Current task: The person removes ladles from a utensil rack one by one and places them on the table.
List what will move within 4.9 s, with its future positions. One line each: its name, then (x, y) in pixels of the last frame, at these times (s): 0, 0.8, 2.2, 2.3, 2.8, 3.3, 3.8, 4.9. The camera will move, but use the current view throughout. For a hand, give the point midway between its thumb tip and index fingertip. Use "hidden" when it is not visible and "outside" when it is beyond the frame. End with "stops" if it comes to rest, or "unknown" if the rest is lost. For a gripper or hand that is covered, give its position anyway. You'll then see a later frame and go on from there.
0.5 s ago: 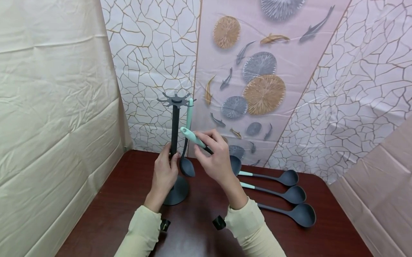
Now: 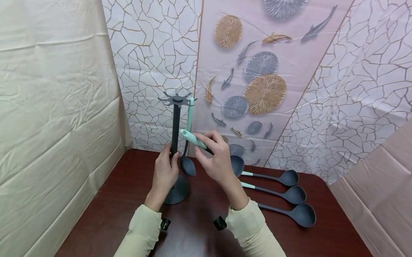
gray ladle with mint handle: (212, 153) (213, 154) (214, 161) (214, 163) (217, 167) (220, 173) (224, 178) (231, 189)
right hand: (199, 140) (198, 143) (198, 153) (198, 154) (200, 159) (203, 165) (206, 170) (211, 181)

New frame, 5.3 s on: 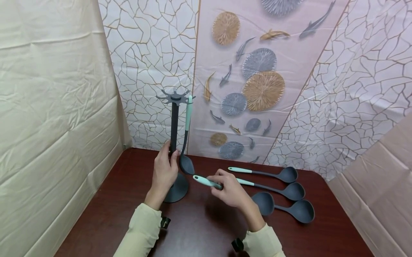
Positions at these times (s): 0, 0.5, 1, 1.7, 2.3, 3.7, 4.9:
gray ladle with mint handle: (233, 191) (236, 195) (243, 198) (259, 202) (269, 208) (271, 220) (270, 225)
right hand: (212, 183) (215, 187) (221, 189) (234, 194) (243, 201) (246, 209) (247, 209)

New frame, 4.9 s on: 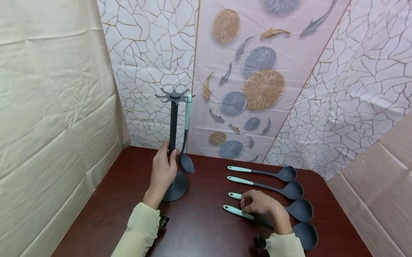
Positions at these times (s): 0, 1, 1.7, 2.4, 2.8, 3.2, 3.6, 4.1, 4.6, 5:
right hand: (246, 209) (233, 183) (231, 177) (230, 174) (229, 172) (227, 170) (224, 166) (219, 166) (213, 165) (209, 160)

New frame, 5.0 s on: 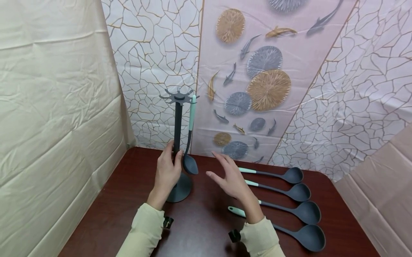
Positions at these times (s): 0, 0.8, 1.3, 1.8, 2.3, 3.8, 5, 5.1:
right hand: (213, 161) (206, 148) (205, 139) (202, 134) (198, 131) (193, 124) stops

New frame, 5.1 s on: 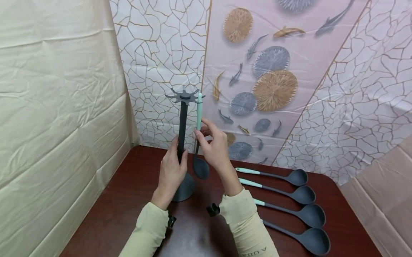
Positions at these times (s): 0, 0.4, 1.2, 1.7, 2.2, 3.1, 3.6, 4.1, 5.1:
gray ladle with mint handle: (198, 136) (199, 136) (202, 137) (206, 139) (208, 141) (210, 148) (213, 152) (214, 154) (217, 161)
right hand: (201, 125) (202, 124) (206, 125) (210, 126) (211, 127) (214, 133) (216, 135) (217, 137) (221, 143)

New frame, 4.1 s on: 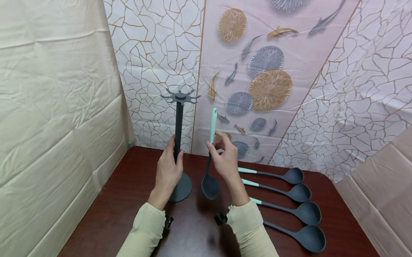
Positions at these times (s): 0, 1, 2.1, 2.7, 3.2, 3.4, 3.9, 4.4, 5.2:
gray ladle with mint handle: (210, 153) (214, 160) (221, 166) (223, 172) (223, 174) (223, 174) (224, 175) (223, 176) (221, 181)
right hand: (213, 137) (217, 143) (226, 148) (228, 153) (228, 155) (228, 155) (230, 156) (230, 160) (228, 163)

